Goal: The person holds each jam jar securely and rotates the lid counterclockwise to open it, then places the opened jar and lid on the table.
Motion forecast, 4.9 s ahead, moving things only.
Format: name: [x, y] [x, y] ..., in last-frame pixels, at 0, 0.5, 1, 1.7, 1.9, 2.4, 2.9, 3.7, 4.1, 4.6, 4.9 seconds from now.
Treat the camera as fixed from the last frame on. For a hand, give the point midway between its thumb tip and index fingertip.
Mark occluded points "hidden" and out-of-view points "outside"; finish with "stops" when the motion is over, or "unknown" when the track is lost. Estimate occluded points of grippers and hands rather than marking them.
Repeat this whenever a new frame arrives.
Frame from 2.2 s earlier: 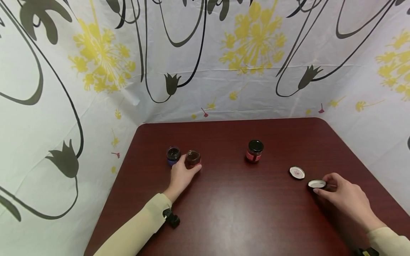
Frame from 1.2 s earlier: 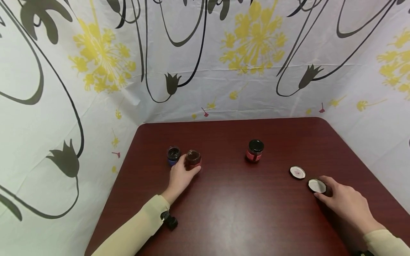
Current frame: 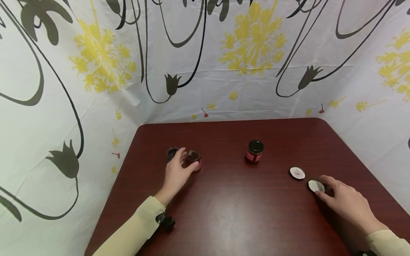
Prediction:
left hand: [195, 155] [199, 152] [205, 151] [214, 152] [216, 151] [223, 151] [228, 148] [243, 149] [247, 148] stops
right hand: [320, 186] [325, 179] [325, 171] [312, 163] [308, 161] [299, 154] [292, 152] [287, 149] [285, 148] stops

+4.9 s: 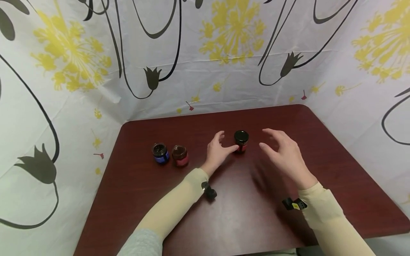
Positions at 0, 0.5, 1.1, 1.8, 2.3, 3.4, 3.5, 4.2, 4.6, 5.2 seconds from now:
jam jar with bright red label: [241, 143] [241, 143] [240, 142] [239, 141] [235, 141] [222, 146] [221, 146] [213, 147] stops
black jar lid with white inside: [242, 136] [242, 136] [241, 136] [241, 136] [238, 135] [225, 140] [225, 140] [217, 142] stops
left hand: [234, 138] [239, 137] [245, 140] [247, 142] [244, 140] [230, 146] [229, 146] [221, 148] [219, 149] [219, 151]
right hand: [266, 138] [263, 138] [260, 139] [259, 139] [256, 137] [244, 139] [244, 139] [238, 140] [234, 139] [229, 140]

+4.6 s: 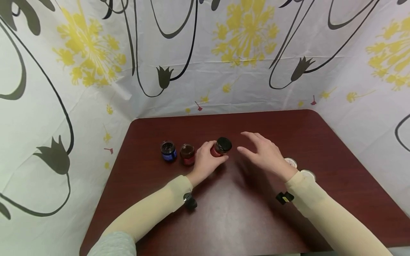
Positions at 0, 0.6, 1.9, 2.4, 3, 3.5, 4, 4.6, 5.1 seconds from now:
jam jar with bright red label: [220, 149] [220, 151] [227, 157] [227, 160] [226, 161] [224, 162] [223, 164] stops
black jar lid with white inside: [224, 144] [225, 146] [233, 153] [234, 154] [233, 156] [231, 157] [230, 159] stops
left hand: [227, 150] [228, 152] [236, 160] [236, 162] [235, 165] [234, 166] [233, 167] stops
right hand: [244, 141] [238, 141] [236, 148] [236, 151] [235, 153] [234, 154] stops

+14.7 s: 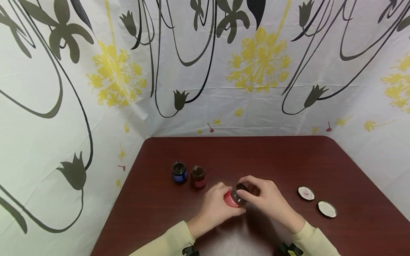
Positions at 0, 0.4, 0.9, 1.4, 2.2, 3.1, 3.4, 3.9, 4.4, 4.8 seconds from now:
jam jar with bright red label: [235, 198] [234, 198] [234, 197] [231, 194] [226, 191] [218, 190] [216, 189] [214, 188] stops
black jar lid with white inside: [242, 191] [243, 190] [244, 189] [248, 189] [254, 194] [260, 202] [264, 205] [274, 205] [282, 206] [286, 206]
left hand: [245, 203] [244, 203] [243, 202] [240, 198] [236, 195] [229, 193] [225, 191] [223, 189] [221, 188] [220, 187]
right hand: [242, 189] [243, 190] [246, 188] [249, 189] [255, 196] [267, 206] [272, 211] [283, 213] [284, 208] [287, 207]

